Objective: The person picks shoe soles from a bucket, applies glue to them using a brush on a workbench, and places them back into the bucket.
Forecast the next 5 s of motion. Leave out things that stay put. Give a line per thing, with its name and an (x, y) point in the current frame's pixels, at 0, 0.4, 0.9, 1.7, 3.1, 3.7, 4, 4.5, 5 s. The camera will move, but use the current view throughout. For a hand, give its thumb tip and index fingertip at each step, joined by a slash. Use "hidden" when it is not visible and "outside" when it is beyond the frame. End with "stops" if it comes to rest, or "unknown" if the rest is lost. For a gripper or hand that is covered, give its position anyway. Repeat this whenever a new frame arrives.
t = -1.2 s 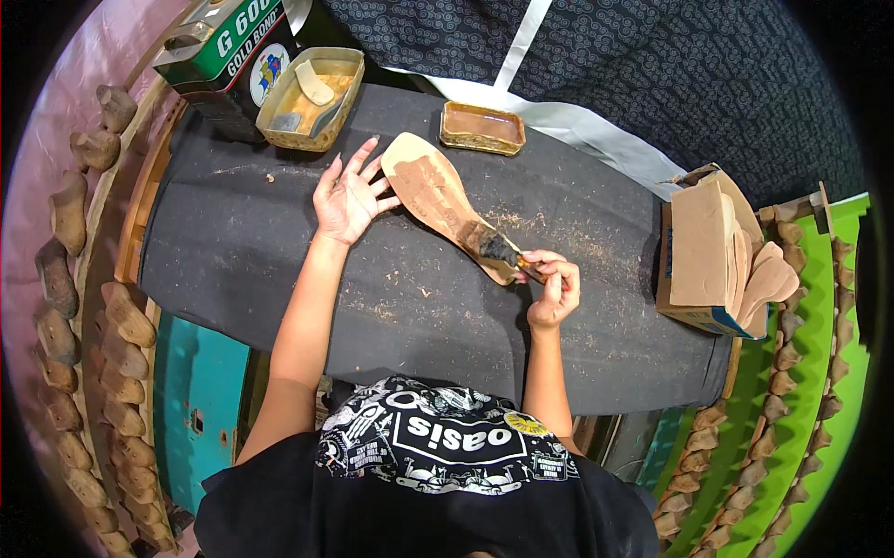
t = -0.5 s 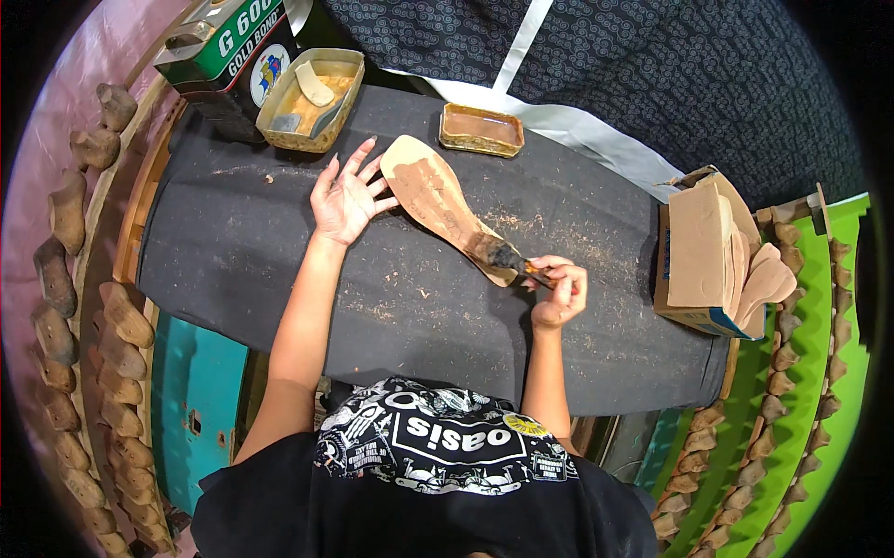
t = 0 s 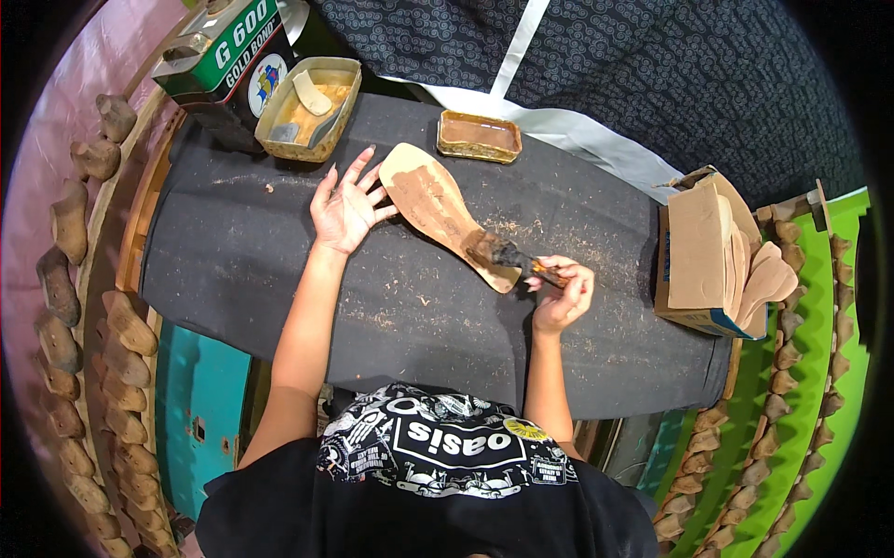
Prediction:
tan shoe sole: (441, 216) (442, 219) (441, 220) (434, 229) hidden (439, 246) (437, 244) stops
glue brush with orange handle: (521, 262) (549, 277) (527, 255) (556, 270) (562, 280) (558, 282) (547, 286) (567, 295) (543, 285)
right hand: (582, 278)/(565, 272) (605, 283)/(587, 281) (582, 263)/(568, 262) (607, 270)/(590, 271) (605, 276)/(593, 278) (601, 278)/(588, 279) (590, 279)/(577, 281) (610, 284)/(596, 286) (593, 275)/(580, 276)

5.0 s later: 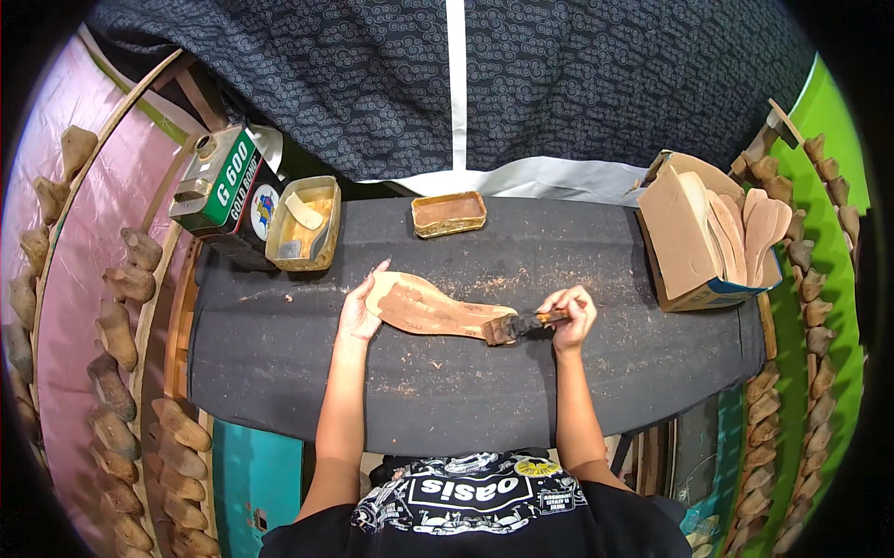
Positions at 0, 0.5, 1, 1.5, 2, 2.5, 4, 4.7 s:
tan shoe sole: (439, 311) (438, 307) (431, 299) (425, 304) (423, 337) (408, 368) outside outside
glue brush with orange handle: (531, 322) (546, 304) (484, 210) stops
right hand: (579, 299)/(569, 304) (598, 286)/(585, 289) (524, 195)/(515, 196) (540, 219)/(540, 217) (496, 301)/(463, 324) (487, 348)/(447, 366) outside outside

